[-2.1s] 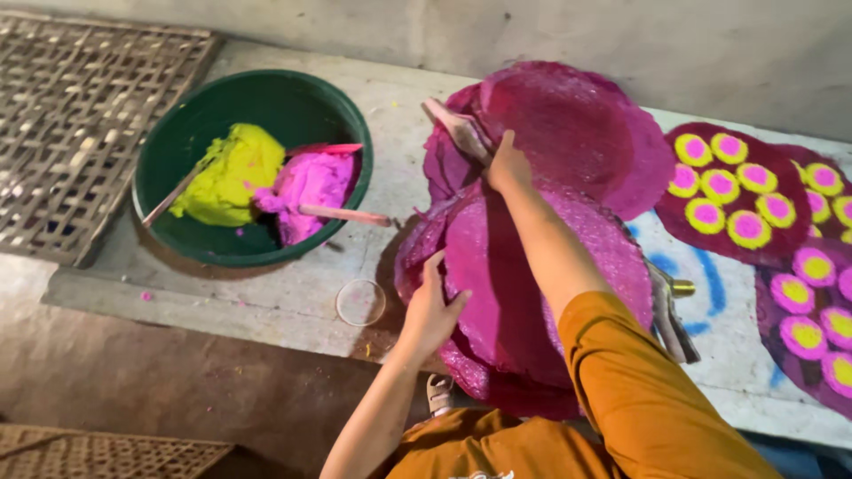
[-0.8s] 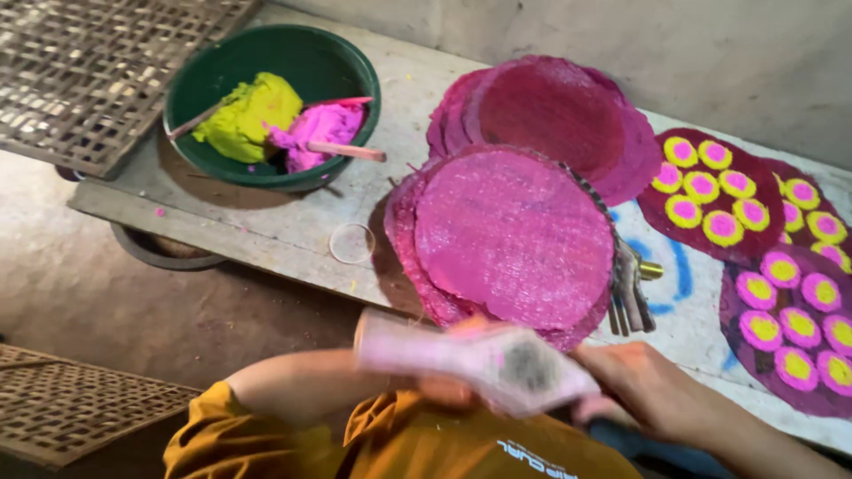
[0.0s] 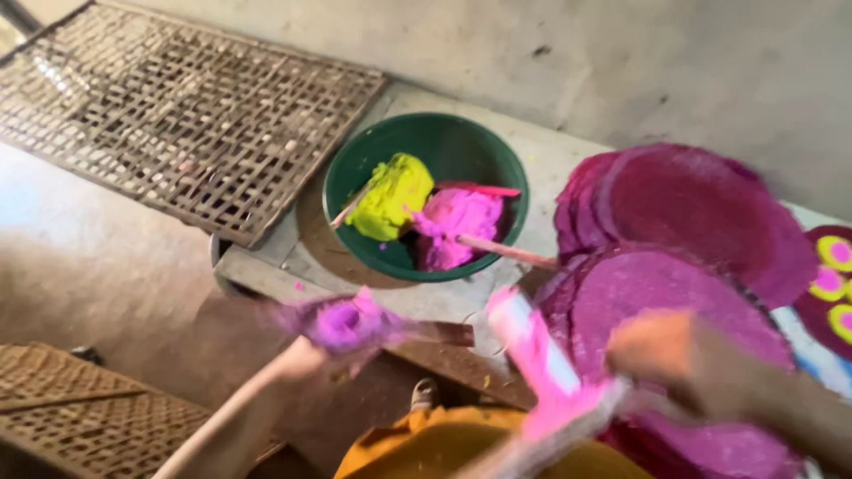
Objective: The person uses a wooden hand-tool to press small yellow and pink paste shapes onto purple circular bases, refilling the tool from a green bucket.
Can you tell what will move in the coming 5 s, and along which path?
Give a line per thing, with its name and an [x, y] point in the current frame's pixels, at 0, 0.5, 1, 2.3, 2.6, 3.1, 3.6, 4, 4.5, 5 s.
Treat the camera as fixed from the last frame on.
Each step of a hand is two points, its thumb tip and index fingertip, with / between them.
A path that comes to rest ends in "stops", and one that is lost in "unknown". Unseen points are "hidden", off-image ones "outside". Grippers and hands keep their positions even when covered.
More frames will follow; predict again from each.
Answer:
wooden hand press with brass nozzle: [386, 333] [404, 266] [406, 261] [351, 252] [376, 218] [379, 224] [372, 207] [424, 232] [403, 201] [413, 176]
wooden spatula with pink paste: [506, 250] [506, 250] [506, 250] [506, 250] [490, 254] [482, 245] [496, 261] [547, 187] [458, 192] [469, 229]
left hand: [379, 317]/[400, 329] [399, 305]/[411, 291] [396, 305]/[406, 280] [364, 286]/[362, 264] [396, 242]/[390, 234] [404, 235]/[374, 211] [394, 219]/[373, 195] [440, 248]/[434, 211] [424, 216]/[409, 183] [428, 201]/[423, 172]
right hand: [620, 399]/[616, 371] [475, 234]/[435, 218] [481, 253]/[435, 245] [525, 295]/[514, 273] [498, 260]/[508, 255] [501, 249]/[480, 244] [513, 267]/[481, 264] [492, 223]/[489, 224] [491, 228]/[469, 189] [478, 247]/[474, 220]

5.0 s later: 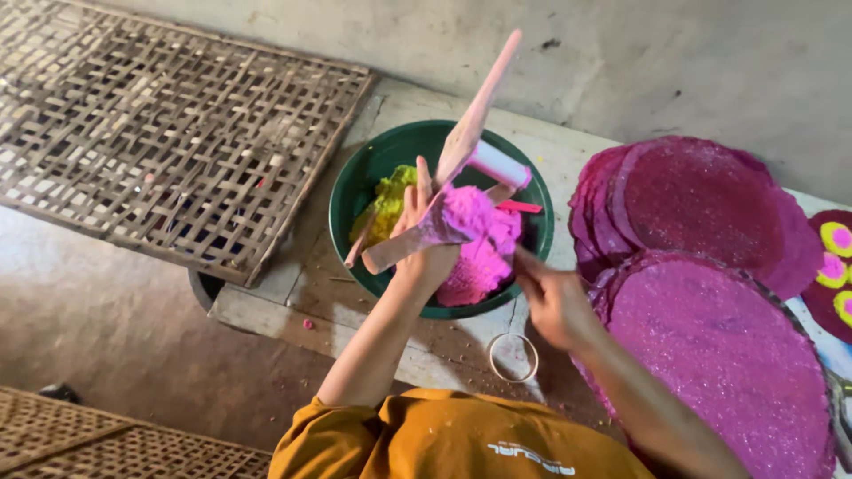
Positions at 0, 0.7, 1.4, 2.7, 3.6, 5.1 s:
wooden hand press with brass nozzle: [442, 197] [460, 254] [454, 247] [417, 169] [672, 396] [850, 384]
thin white ring mold: [513, 358] [513, 358] [513, 358] [513, 358] hidden [662, 345]
wooden spatula with pink paste: [513, 259] [627, 283] [653, 275] [503, 282] [502, 273] [502, 273]
left hand: [460, 224]/[453, 192] [473, 286]/[463, 249] [459, 265]/[457, 227] [432, 203]/[406, 159] [624, 396]/[626, 372] [680, 321]/[663, 295]
right hand: [520, 276]/[514, 246] [544, 300]/[534, 284] [560, 292]/[556, 277] [515, 303]/[507, 278] [722, 443]/[802, 424] outside/[791, 407]

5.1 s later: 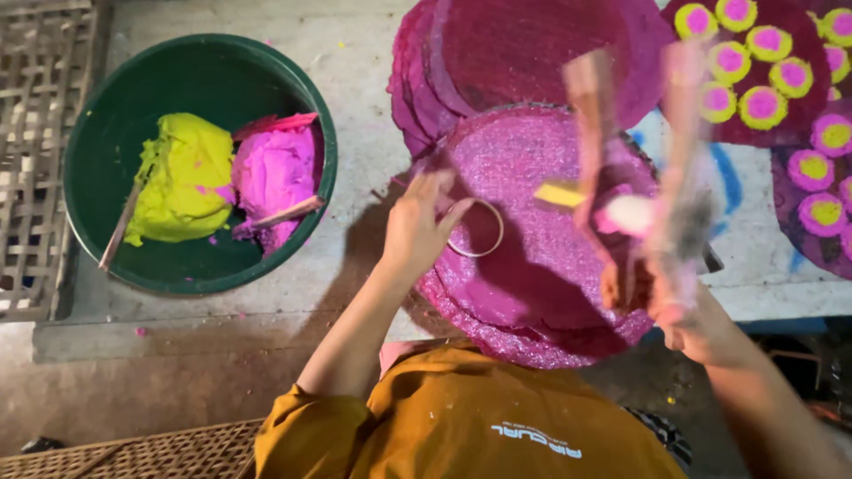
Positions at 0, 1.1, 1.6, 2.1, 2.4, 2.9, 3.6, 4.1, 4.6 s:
wooden hand press with brass nozzle: [639, 213] [494, 205] [508, 185] [533, 186] [591, 154] [678, 159] [532, 137] [532, 134] [517, 137]
thin white ring mold: [474, 228] [462, 220] [462, 220] [462, 220] [463, 220] [486, 169] stops
left hand: [474, 199]/[457, 173] [373, 132]/[389, 122] [400, 101]/[415, 100] [420, 127]/[441, 113] [475, 222]/[454, 152] [494, 212]/[480, 125] [407, 45]/[443, 58] [423, 64]/[447, 74] [408, 52]/[429, 69]
right hand: [648, 295]/[596, 254] [552, 209]/[547, 273] [556, 201]/[565, 250] [580, 199]/[604, 250] [656, 190]/[612, 225] [761, 219]/[653, 212] [578, 148]/[590, 211] [568, 143]/[588, 191] [544, 150]/[557, 189]

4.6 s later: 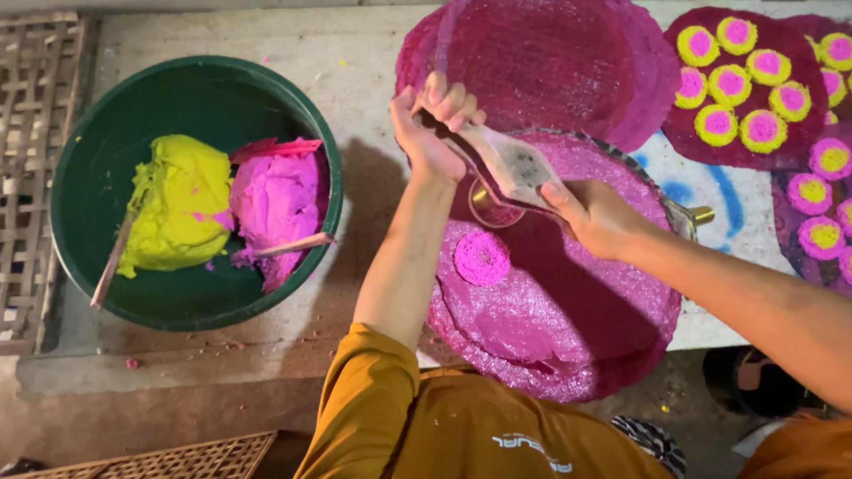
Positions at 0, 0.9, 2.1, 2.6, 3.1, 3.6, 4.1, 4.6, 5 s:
wooden hand press with brass nozzle: [519, 173] [728, 266] outside [144, 314] [92, 280] [82, 297] [39, 295] [115, 295] [178, 292]
thin white ring mold: [497, 201] [528, 191] [510, 196] stops
wooden spatula with pink paste: [293, 245] [293, 245] [293, 245] [293, 245] hidden hidden hidden [233, 270] [266, 296]
left hand: [408, 89]/[430, 106] [529, 218]/[509, 139] outside/[349, 453] [150, 392]/[195, 357] [145, 294]/[115, 292] [134, 302]/[115, 309] [91, 295]/[45, 290] [148, 288]/[83, 245] [214, 318]/[192, 269]
right hand: [546, 187]/[557, 221] [767, 326]/[684, 316] outside [177, 223]/[69, 209] [260, 268]/[263, 248] [250, 249]/[260, 247] [274, 279]/[269, 272] [266, 274]/[246, 268] [228, 323]/[199, 308]

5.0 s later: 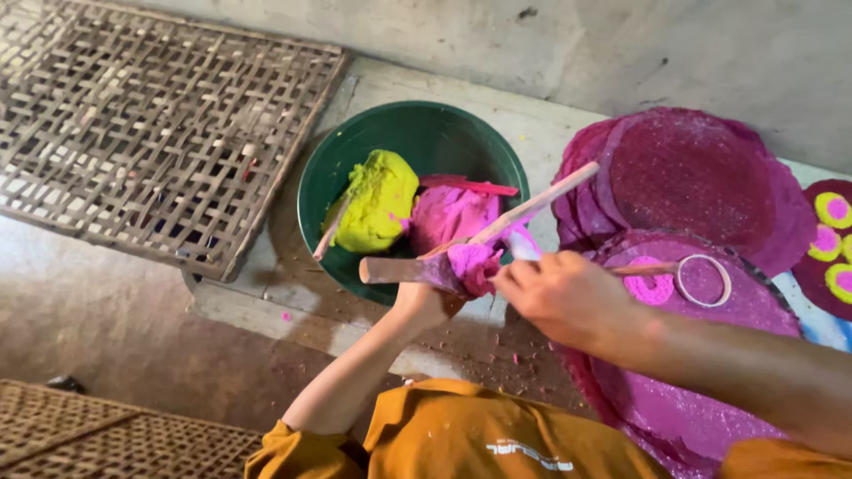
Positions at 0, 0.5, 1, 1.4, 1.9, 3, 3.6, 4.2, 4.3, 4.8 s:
wooden hand press with brass nozzle: [459, 255] [455, 252] [459, 247] [453, 230] [411, 201] [470, 233] [656, 427] [731, 405] [761, 420] [818, 432]
wooden spatula with pink paste: [606, 271] [592, 273] [588, 256] [631, 245] [487, 204] [504, 272] stops
stack of round purple mesh mats: [692, 349] [692, 349] [692, 349] [692, 349] [692, 349] [692, 349] [692, 349] [692, 349] [638, 348] [686, 377]
left hand: [479, 284]/[475, 243] [473, 272]/[460, 231] [489, 265]/[491, 232] [471, 251]/[469, 214] [433, 213]/[421, 199] [464, 287]/[474, 270] [608, 423]/[621, 389] [641, 299]/[675, 269] [596, 237]/[584, 217] [580, 341]/[554, 316]
right hand: [531, 286]/[510, 268] [519, 281]/[508, 263] [515, 273]/[510, 249] [550, 266]/[536, 242] [521, 249]/[493, 200] [527, 295]/[511, 275] [688, 477]/[753, 446] outside/[702, 439] outside/[713, 451] outside/[736, 449]

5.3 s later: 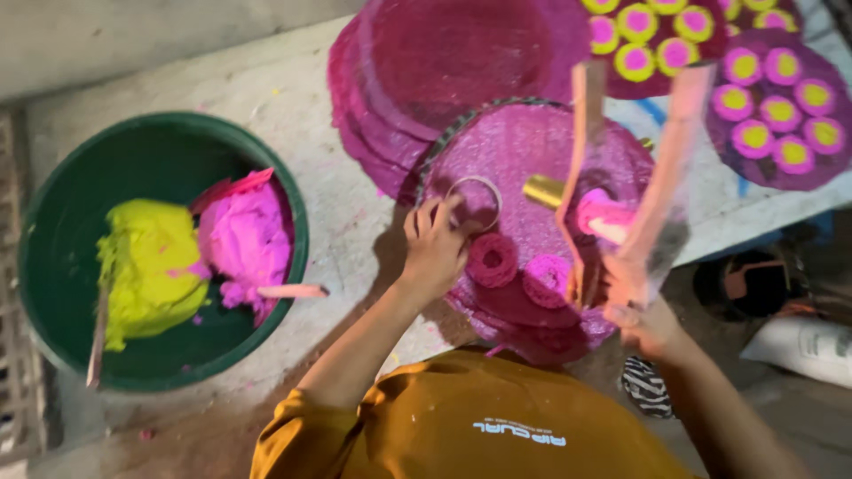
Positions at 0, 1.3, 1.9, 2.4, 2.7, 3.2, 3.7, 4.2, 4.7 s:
wooden hand press with brass nozzle: [610, 220] [552, 189] [495, 180] [499, 167] [499, 181] [637, 205] [711, 246] [710, 253] [654, 210]
thin white ring mold: [473, 205] [464, 208] [464, 208] [464, 208] [464, 208] [481, 211] [490, 196] [496, 176] [487, 204]
stack of round purple mesh mats: [539, 229] [539, 229] [539, 229] [539, 229] [539, 229] [539, 229] [539, 229] [554, 244] [560, 213]
left hand: [469, 246]/[474, 227] [421, 142]/[437, 89] [387, 118]/[397, 103] [391, 93]/[417, 87] [384, 110]/[413, 109] [467, 244]/[476, 171] [492, 231]/[494, 151] [440, 187]/[437, 156] [479, 238]/[485, 218]
right hand: [612, 316]/[574, 267] [650, 203]/[616, 244] [554, 198]/[549, 258] [545, 192]/[551, 231] [547, 206]/[554, 258] [703, 250]/[612, 246] [762, 311]/[683, 293] [756, 326]/[664, 296] [717, 272]/[625, 249]

